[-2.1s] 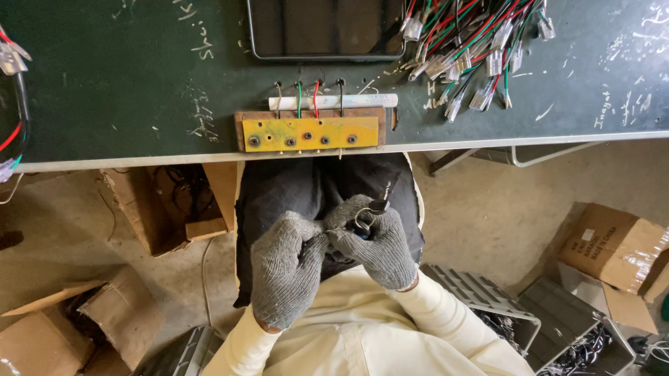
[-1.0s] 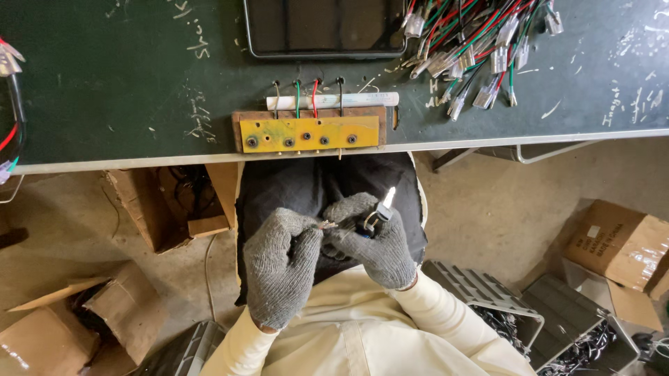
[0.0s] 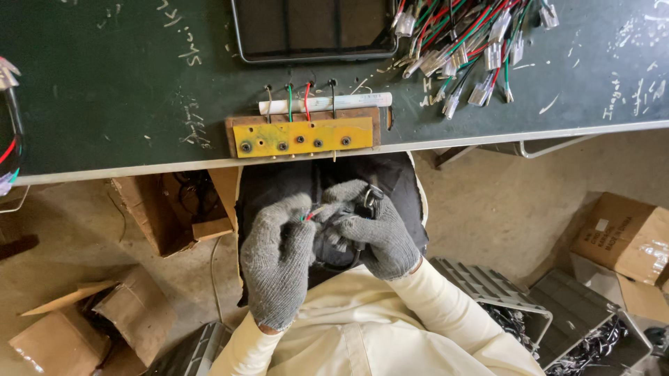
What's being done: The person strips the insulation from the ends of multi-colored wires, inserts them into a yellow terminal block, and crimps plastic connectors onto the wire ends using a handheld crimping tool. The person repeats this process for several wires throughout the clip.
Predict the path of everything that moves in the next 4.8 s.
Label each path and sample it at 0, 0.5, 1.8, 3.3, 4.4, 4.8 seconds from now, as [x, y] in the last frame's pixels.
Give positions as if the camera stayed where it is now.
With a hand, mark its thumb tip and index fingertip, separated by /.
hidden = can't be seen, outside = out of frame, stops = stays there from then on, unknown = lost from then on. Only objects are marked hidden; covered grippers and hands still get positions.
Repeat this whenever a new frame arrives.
black key switch with cable and colored wires: [366, 207] [370, 212] [369, 184] stops
left hand: [307, 224]/[302, 206] [270, 218]/[266, 211] [304, 207]/[300, 205] [297, 181]/[299, 179] [299, 179]/[288, 162] [283, 178]/[278, 182]
right hand: [347, 226]/[340, 199] [343, 225]/[325, 198] [337, 177]/[331, 184] [336, 172]/[342, 177] [337, 172]/[335, 170] [335, 171]/[336, 173]

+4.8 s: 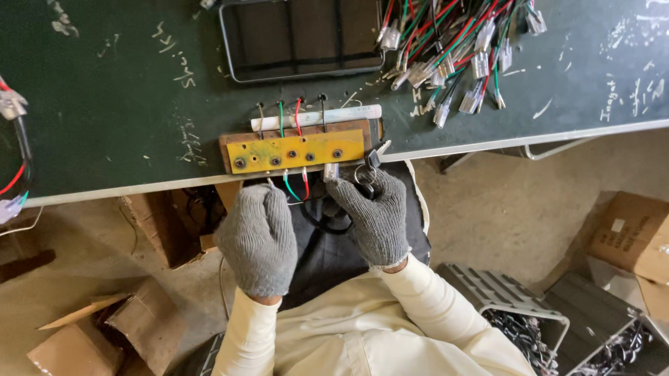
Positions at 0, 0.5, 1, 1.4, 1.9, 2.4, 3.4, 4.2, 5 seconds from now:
black key switch with cable and colored wires: [364, 189] [371, 186] [383, 214] [371, 224] [341, 273] [328, 227] [333, 280] [353, 197] [337, 250]
left hand: [278, 191]/[274, 195] [274, 179]/[267, 187] [278, 172]/[265, 184] [386, 306]/[363, 286] [335, 286]/[326, 253] [319, 291]/[299, 261] [326, 279]/[308, 280] [332, 266]/[305, 273] [329, 256]/[322, 248]
right hand: [331, 182]/[332, 184] [346, 179]/[337, 189] [359, 205]/[347, 203] [374, 209]/[353, 202] [325, 312]/[307, 218] [310, 293]/[307, 264] [311, 289]/[315, 283] [318, 268]/[322, 254] [312, 259]/[318, 234]

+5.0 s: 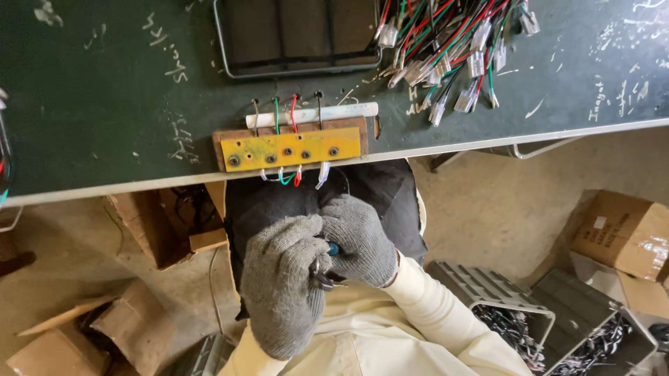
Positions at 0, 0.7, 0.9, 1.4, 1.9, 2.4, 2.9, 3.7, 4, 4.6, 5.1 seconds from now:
black key switch with cable and colored wires: [332, 249] [329, 259] [334, 299] [507, 302] hidden hidden hidden hidden hidden hidden hidden
black key switch with cable and colored wires: outside outside outside outside outside outside [271, 246] [379, 268] [389, 240] [371, 238] [375, 235]
left hand: [324, 255]/[318, 247] [339, 249]/[339, 227] [365, 308]/[367, 261] [398, 278]/[391, 262] [464, 160]/[468, 97] outside [261, 215]/[266, 216] [284, 243]/[254, 207] [325, 256]/[323, 243] [306, 231]/[299, 231] [317, 235]/[318, 220]
right hand: [307, 258]/[313, 233] [307, 266]/[305, 242] [332, 295]/[317, 268] outside/[526, 286] [462, 200]/[507, 144] [399, 164]/[421, 135] [418, 240]/[428, 159] [351, 281]/[335, 269] [373, 237]/[350, 211] [349, 242]/[338, 239] [343, 241]/[338, 239]

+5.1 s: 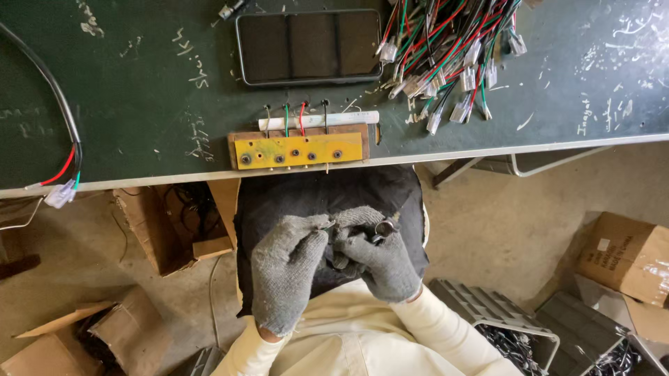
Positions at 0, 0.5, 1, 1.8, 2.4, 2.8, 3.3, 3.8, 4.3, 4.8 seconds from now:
black key switch with cable and colored wires: [374, 234] [379, 235] [370, 230] [362, 232] [356, 219] [362, 194] [358, 177] stops
left hand: [320, 234]/[321, 220] [333, 245]/[331, 236] [327, 241]/[323, 239] [314, 240]/[311, 239] [305, 228]/[301, 215] [301, 220]/[304, 219] [293, 203]/[294, 200] [289, 186]/[282, 192] [290, 177]/[284, 185] [277, 187]/[277, 188]
right hand: [344, 242]/[339, 240] [343, 239]/[344, 231] [338, 245]/[341, 230] [331, 244]/[337, 238] [340, 216]/[327, 210] [334, 193]/[327, 196] [329, 177]/[326, 187] [328, 180]/[325, 182] stops

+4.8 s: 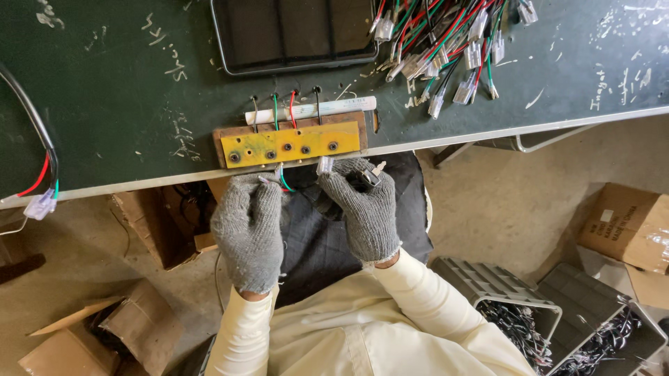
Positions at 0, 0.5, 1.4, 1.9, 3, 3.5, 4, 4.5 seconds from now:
left hand: [271, 183]/[271, 185] [294, 195]/[285, 196] [322, 215]/[312, 201] [308, 198]/[302, 171] [310, 198]/[310, 180] [299, 206]/[302, 194] [283, 194]/[274, 197] [269, 179]/[264, 190]

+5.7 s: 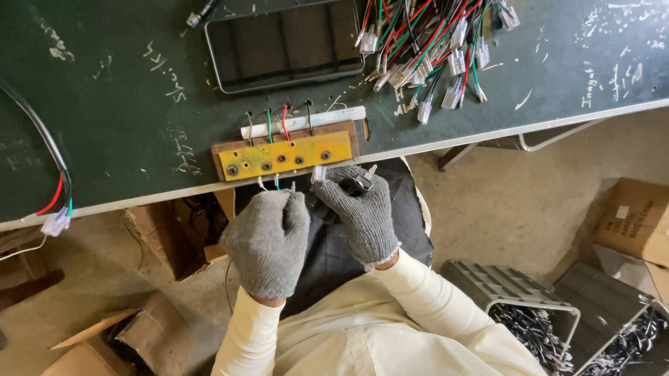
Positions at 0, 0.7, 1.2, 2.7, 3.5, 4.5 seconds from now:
black key switch with cable and colored wires: [353, 187] [362, 193] [339, 260] [324, 253] [339, 264] hidden
left hand: [300, 194]/[291, 200] [301, 173]/[292, 184] [337, 251]/[329, 245] [291, 261]/[285, 257] [333, 288]/[330, 269] [410, 156]/[388, 94]
right hand: [319, 184]/[314, 187] [331, 186]/[322, 184] [326, 297]/[306, 221] [306, 265]/[315, 254] [320, 279]/[337, 283] [464, 223]/[535, 162]

